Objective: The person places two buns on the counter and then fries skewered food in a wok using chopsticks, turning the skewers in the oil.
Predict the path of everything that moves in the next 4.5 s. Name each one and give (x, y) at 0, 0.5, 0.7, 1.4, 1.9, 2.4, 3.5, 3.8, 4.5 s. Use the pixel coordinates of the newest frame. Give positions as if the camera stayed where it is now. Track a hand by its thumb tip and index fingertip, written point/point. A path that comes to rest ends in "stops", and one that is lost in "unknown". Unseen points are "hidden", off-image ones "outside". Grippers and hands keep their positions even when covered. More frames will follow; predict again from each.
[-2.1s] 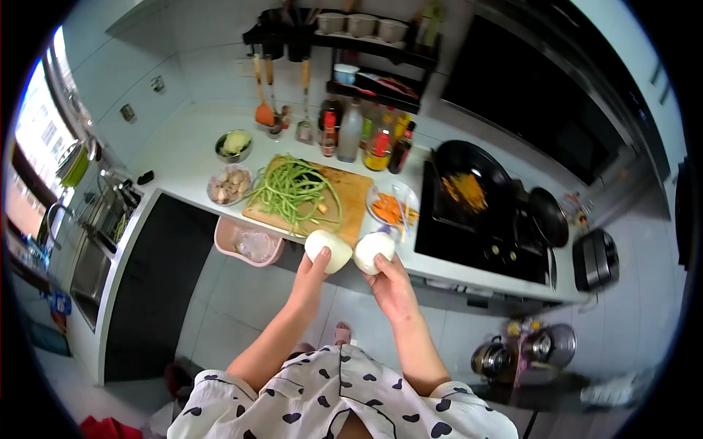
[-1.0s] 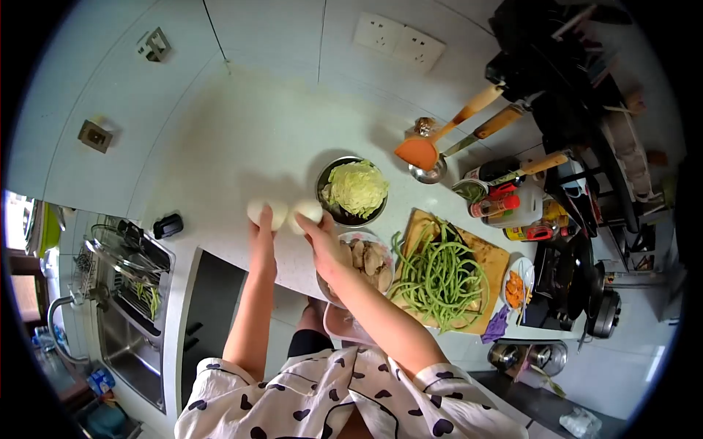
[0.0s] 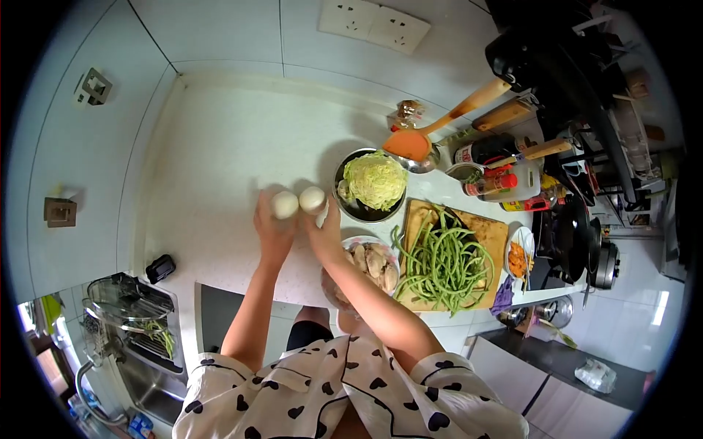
pair of chopsticks: (527, 269) (527, 269) (527, 269) (527, 269) (527, 269) (538, 269) (591, 263) (580, 267) (587, 256)
left hand: (292, 216)/(268, 193) (329, 227)/(325, 201) (386, 283)/(397, 246) (552, 345)/(553, 329) (529, 283)/(522, 280) (537, 286)/(537, 290) (589, 282)/(587, 283) (589, 279)/(587, 280) (581, 263)/(580, 265)
right hand: (310, 215)/(330, 195) (411, 241)/(405, 224) (485, 274)/(469, 249) (566, 350)/(565, 340) (548, 300)/(546, 295) (551, 295)/(550, 291) (596, 267)/(593, 262) (581, 271)/(582, 267) (590, 259)/(590, 257)

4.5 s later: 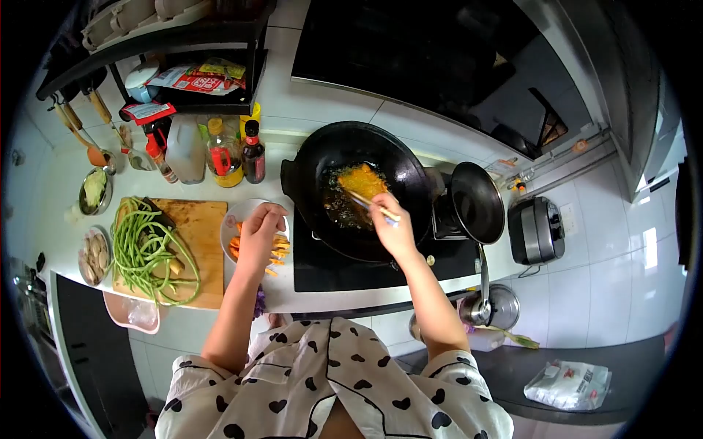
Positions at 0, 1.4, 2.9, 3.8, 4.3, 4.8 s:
pair of chopsticks: (371, 205) (387, 197) (408, 201) (404, 214) (405, 202) (388, 206)
left hand: (276, 210)/(285, 215) (278, 191)/(286, 196) (277, 177)/(271, 168) stops
right hand: (373, 208)/(374, 204) (392, 197)/(388, 193) (420, 196)/(414, 198) (412, 207)/(408, 209) (411, 199)/(409, 198) (393, 198)/(389, 201)

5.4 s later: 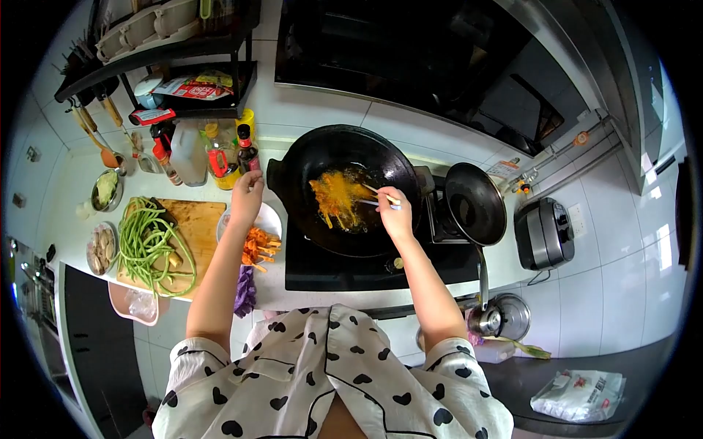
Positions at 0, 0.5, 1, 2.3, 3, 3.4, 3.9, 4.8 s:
right hand: (380, 194)/(380, 193) (404, 186)/(398, 190) (376, 198)/(375, 197) (385, 192)/(385, 192) (375, 194)/(374, 193) (382, 187)/(377, 195) (392, 189)/(387, 191) (367, 191)/(366, 193)

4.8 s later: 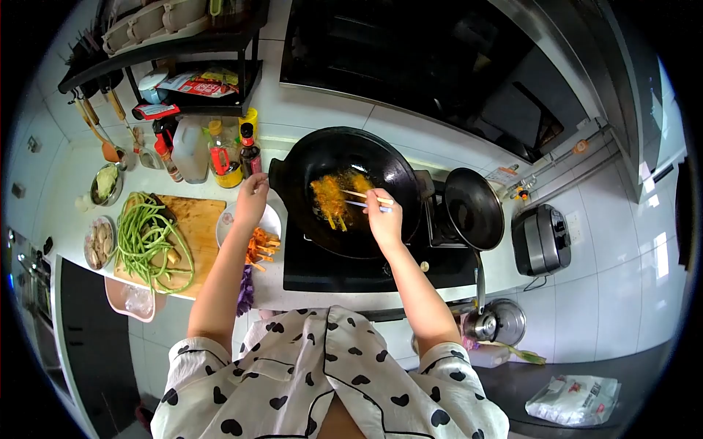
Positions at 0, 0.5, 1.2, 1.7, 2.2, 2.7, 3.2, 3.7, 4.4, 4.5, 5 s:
pair of chopsticks: (367, 201) (365, 203) (386, 198) (374, 206) (371, 205) (369, 208) (366, 208) (362, 215) (374, 209) (366, 209) (353, 217)
right hand: (368, 193)/(368, 195) (364, 197)/(364, 197) (395, 187)/(388, 192) (373, 199)/(371, 204) (376, 199)/(373, 201) (369, 201)/(367, 202) (372, 198)/(367, 204) (361, 213)/(362, 210) (376, 200)/(371, 203) (366, 204)/(364, 205) (347, 215)/(348, 211)

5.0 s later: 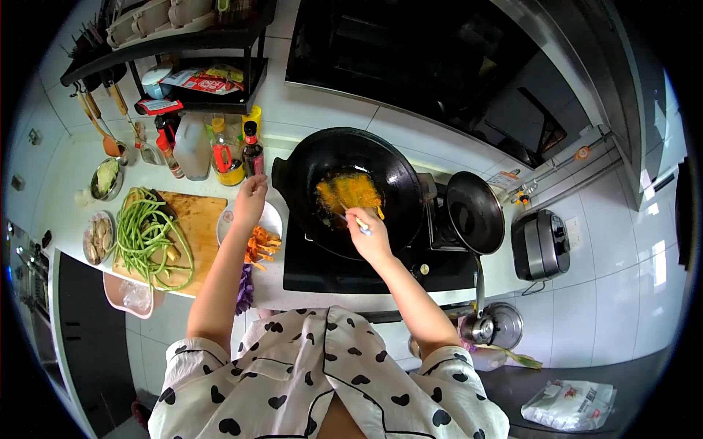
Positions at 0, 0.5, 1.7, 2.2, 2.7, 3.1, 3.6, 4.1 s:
pair of chopsticks: (356, 218) (360, 206) (371, 205) (365, 205) (364, 206) (379, 204) (370, 205) (376, 205)
right hand: (350, 216)/(350, 213) (372, 195)/(365, 200) (372, 196)/(369, 200) (369, 196)/(362, 201) (364, 199)/(359, 202) (382, 195)/(378, 197) (373, 197)/(367, 201) (379, 199)/(374, 203)

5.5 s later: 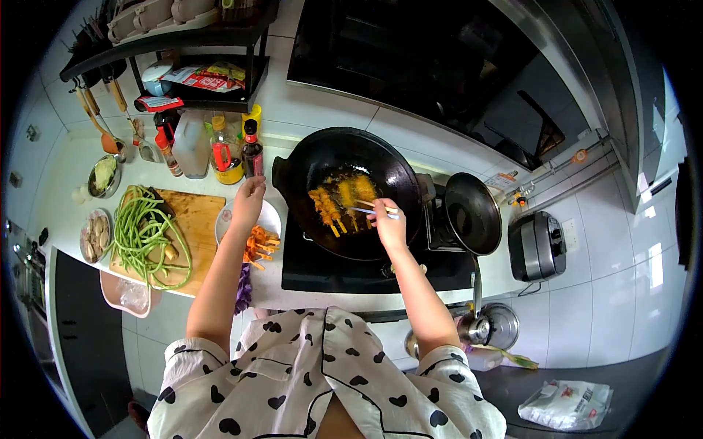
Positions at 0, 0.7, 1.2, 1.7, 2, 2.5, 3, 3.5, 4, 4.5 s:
pair of chopsticks: (375, 209) (383, 208) (382, 211) (376, 207) (387, 202) (371, 211) (391, 206) (387, 205) (378, 206) (396, 200)
right hand: (377, 200)/(372, 205) (389, 202)/(385, 204) (383, 205)/(381, 206) (380, 198)/(375, 203) (396, 193)/(390, 198) (369, 204)/(369, 206) (403, 194)/(395, 201) (387, 201)/(387, 201) (379, 199)/(377, 202) (408, 191)/(401, 196)

